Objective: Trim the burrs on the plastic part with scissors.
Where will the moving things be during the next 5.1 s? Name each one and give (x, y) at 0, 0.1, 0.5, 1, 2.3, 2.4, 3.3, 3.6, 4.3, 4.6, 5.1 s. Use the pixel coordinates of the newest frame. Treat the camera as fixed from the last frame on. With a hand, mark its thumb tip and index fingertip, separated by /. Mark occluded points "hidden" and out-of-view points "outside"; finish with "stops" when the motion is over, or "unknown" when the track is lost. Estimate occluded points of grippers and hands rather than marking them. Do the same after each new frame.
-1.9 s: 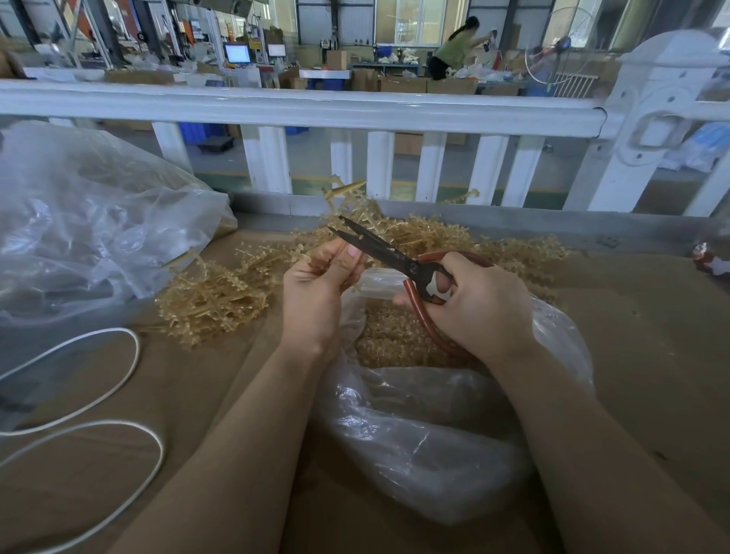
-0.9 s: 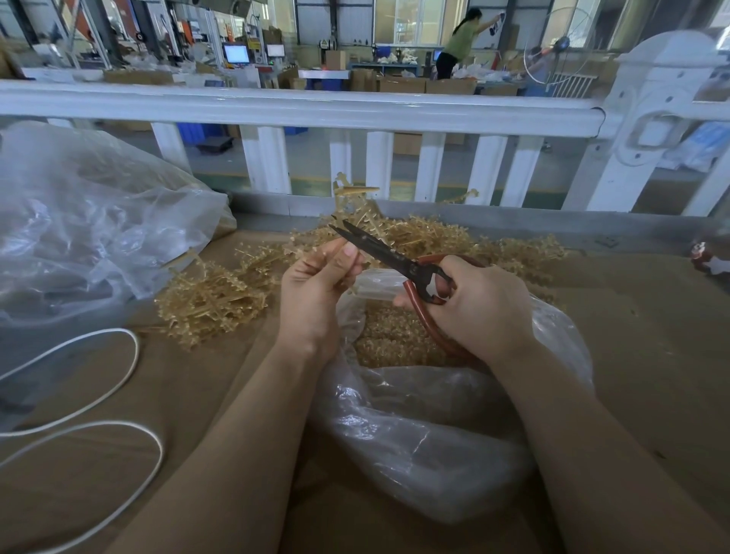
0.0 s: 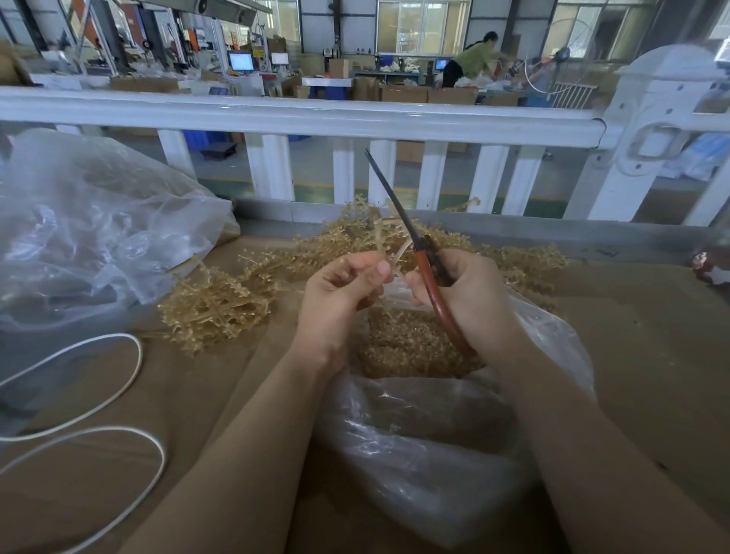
red-handled scissors: (421, 248) (421, 250) (417, 262) (418, 286) (413, 278) (412, 278) (411, 276) (412, 277) (409, 279) (416, 287) (450, 253)
golden branched plastic part: (386, 251) (387, 253) (375, 266) (357, 253) (367, 272) (366, 272) (369, 267) (369, 267) (362, 270) (338, 256) (346, 256)
left hand: (387, 273)/(385, 267) (385, 273)/(383, 270) (366, 259)/(367, 273) (348, 255)/(354, 266) (365, 272)/(367, 267) (366, 270)/(369, 263) (364, 271)/(368, 255) (366, 272)/(370, 257) (351, 265)/(348, 271) (329, 259)/(327, 264) (328, 259)/(328, 261)
right hand: (401, 277)/(409, 283) (402, 280)/(409, 283) (396, 281)/(415, 283) (409, 291)/(435, 308) (405, 291)/(436, 293) (404, 290)/(434, 293) (396, 287)/(422, 290) (396, 288)/(420, 288) (394, 293)/(414, 292) (405, 291)/(419, 291) (440, 259)/(458, 272)

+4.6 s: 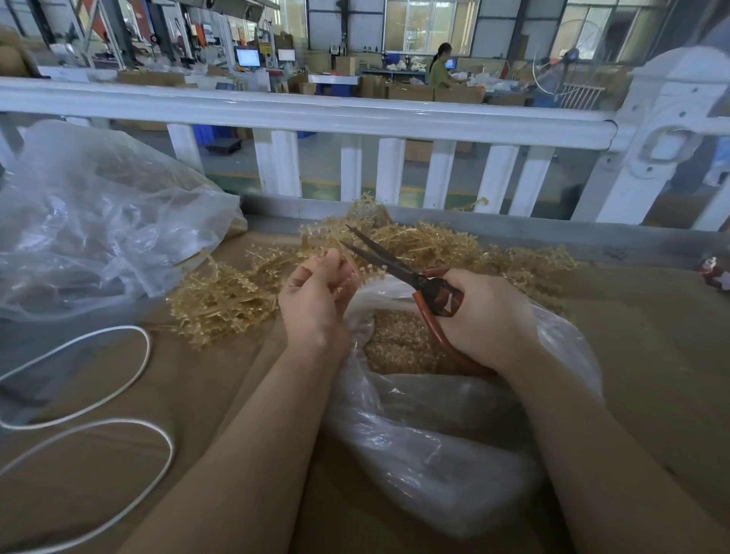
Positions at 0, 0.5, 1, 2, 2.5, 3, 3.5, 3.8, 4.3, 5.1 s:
red-handled scissors: (425, 286) (461, 253) (433, 288) (432, 281) (431, 279) (431, 283) (425, 293) (451, 256) (436, 243) (458, 232)
golden branched plastic part: (348, 254) (356, 253) (369, 256) (393, 263) (393, 262) (351, 252) (325, 249) (338, 238) (401, 253) (395, 246)
left hand: (339, 256)/(337, 261) (338, 256)/(339, 258) (360, 265)/(361, 264) (384, 273)/(382, 282) (383, 272)/(384, 279) (345, 254)/(345, 258) (316, 251)/(320, 258) (328, 243)/(327, 253) (390, 253)/(380, 243) (405, 272)/(411, 278)
right hand: (415, 290)/(429, 291) (451, 258)/(469, 272) (421, 292)/(438, 284) (426, 292)/(441, 286) (423, 289)/(438, 280) (424, 292)/(430, 281) (419, 299)/(421, 297) (428, 271)/(439, 274) (411, 273)/(414, 282) (426, 256)/(431, 263)

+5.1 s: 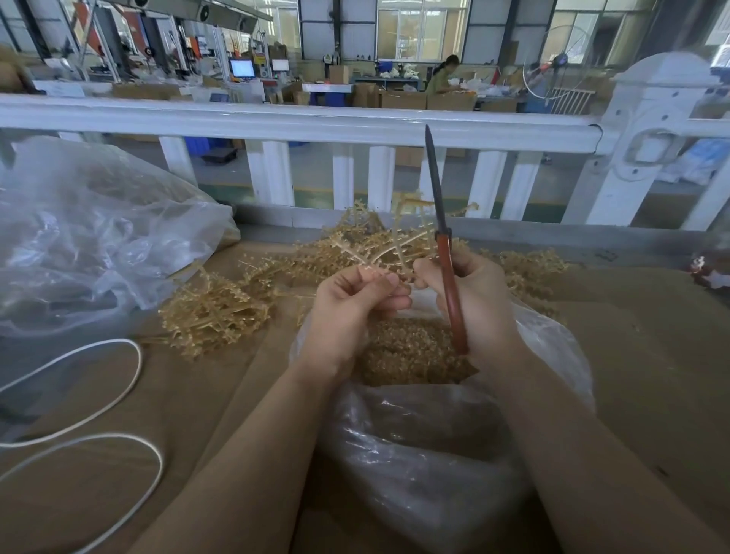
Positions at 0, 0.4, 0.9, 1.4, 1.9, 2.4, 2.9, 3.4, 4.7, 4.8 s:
red-handled scissors: (444, 239) (435, 255) (416, 286) (416, 284) (416, 284) (416, 286) (416, 285) (420, 269) (416, 280) (418, 280)
golden branched plastic part: (382, 254) (357, 260) (351, 254) (352, 253) (355, 254) (357, 254) (359, 258) (373, 264) stops
left hand: (393, 279)/(398, 284) (368, 267)/(363, 272) (364, 267)/(366, 261) (364, 265)/(370, 266) (365, 270)/(370, 271) (367, 270)/(371, 270) (374, 276)/(376, 273) (390, 282)/(391, 284) (364, 271)/(375, 278) (366, 272)/(375, 280)
right hand: (413, 263)/(418, 270) (405, 278)/(424, 281) (392, 309)/(416, 289) (391, 311)/(423, 303) (393, 305)/(422, 293) (391, 307)/(422, 295) (395, 304)/(422, 292) (396, 291)/(413, 298) (388, 302)/(419, 279) (391, 302)/(425, 282)

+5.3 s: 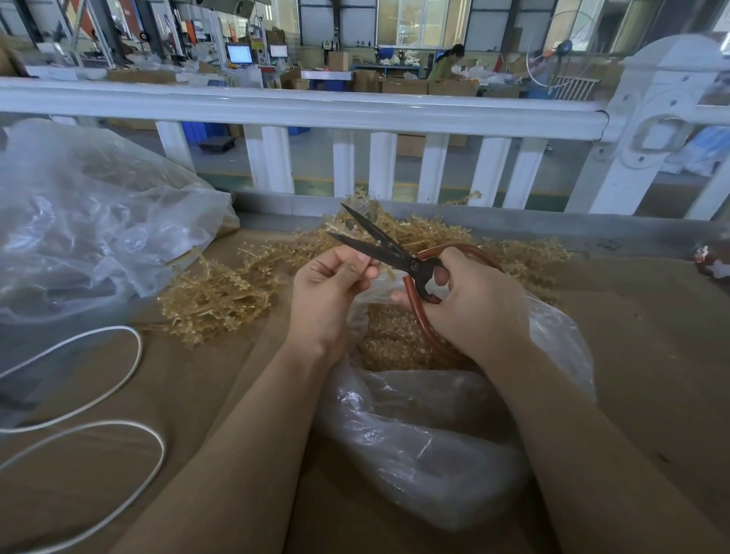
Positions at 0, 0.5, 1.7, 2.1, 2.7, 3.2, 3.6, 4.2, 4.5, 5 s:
golden branched plastic part: (371, 251) (379, 251) (383, 264) (388, 264) (386, 268) (386, 268) (387, 268) (384, 280) stops
left hand: (362, 259)/(374, 262) (367, 255)/(369, 252) (374, 263)/(376, 269) (384, 265)/(384, 266) (367, 258)/(374, 256) (367, 259)/(377, 262) (368, 254)/(376, 256) (370, 265)/(378, 258) stops
right hand: (392, 287)/(429, 271) (398, 282)/(433, 273) (392, 283)/(421, 269) (404, 281)/(427, 272) (412, 278)/(437, 273) (409, 285)/(431, 276) (410, 284)/(433, 275) (406, 287)/(423, 279) (415, 286)/(421, 277) (413, 284)/(423, 279)

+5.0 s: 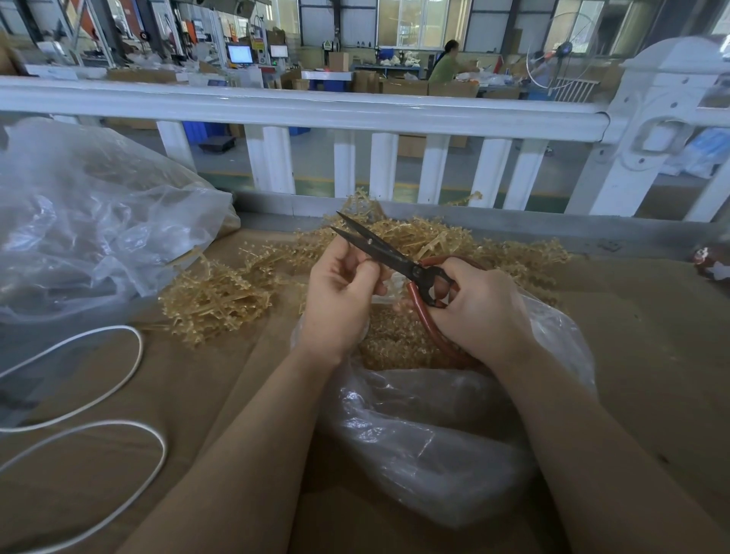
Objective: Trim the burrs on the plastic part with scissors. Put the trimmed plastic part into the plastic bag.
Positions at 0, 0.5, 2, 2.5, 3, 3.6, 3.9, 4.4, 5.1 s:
red-handled scissors: (419, 274) (436, 259) (488, 224) (499, 222) (490, 222) (452, 248) (450, 247) (441, 247) (447, 232)
golden branched plastic part: (386, 279) (371, 263) (426, 268) (436, 261) (429, 258) (199, 271) (197, 283) (197, 283) hidden
golden branched plastic part: hidden hidden hidden hidden hidden hidden hidden (323, 273) (390, 269)
left hand: (369, 262)/(378, 256) (334, 253)/(346, 249) (358, 254)/(379, 242) (379, 265)/(394, 250) (411, 274)/(430, 264) (206, 249)/(220, 234) (253, 244)/(249, 227) (320, 289)/(309, 282) (356, 254)/(361, 255)
right hand: (415, 285)/(424, 279) (406, 280)/(427, 278) (449, 247)/(454, 253) (457, 242)/(459, 250) (451, 243)/(456, 247) (441, 254)/(450, 262) (439, 258)/(448, 261) (433, 256)/(443, 251) (425, 248)/(417, 277)

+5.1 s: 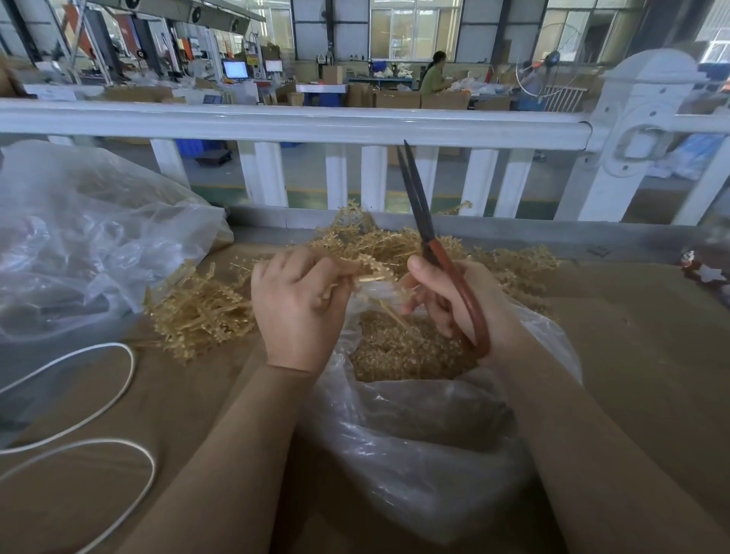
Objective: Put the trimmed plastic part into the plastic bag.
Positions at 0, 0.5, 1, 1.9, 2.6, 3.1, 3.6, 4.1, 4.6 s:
red-handled scissors: (431, 243) (433, 243) (451, 237) (438, 243) (444, 240) (444, 241) (436, 245) (407, 274) (409, 276)
golden branched plastic part: (375, 281) (376, 263) (393, 263) (374, 261) (228, 247) (179, 294) (184, 299) stops
left hand: (343, 267)/(348, 267) (368, 262)/(302, 219) (365, 274)/(383, 257) (393, 287)/(401, 289) (247, 252)/(253, 240) (204, 284)/(213, 289) (227, 260)/(258, 261) (338, 309)/(328, 265) (338, 303)/(319, 291)
right hand: (409, 259)/(403, 287) (398, 275)/(401, 276) (412, 264)/(415, 267) (402, 267)/(403, 273) (413, 264)/(410, 268) (412, 265)/(411, 270) (405, 270)/(405, 275) (397, 283)/(408, 290) (397, 285)/(411, 298)

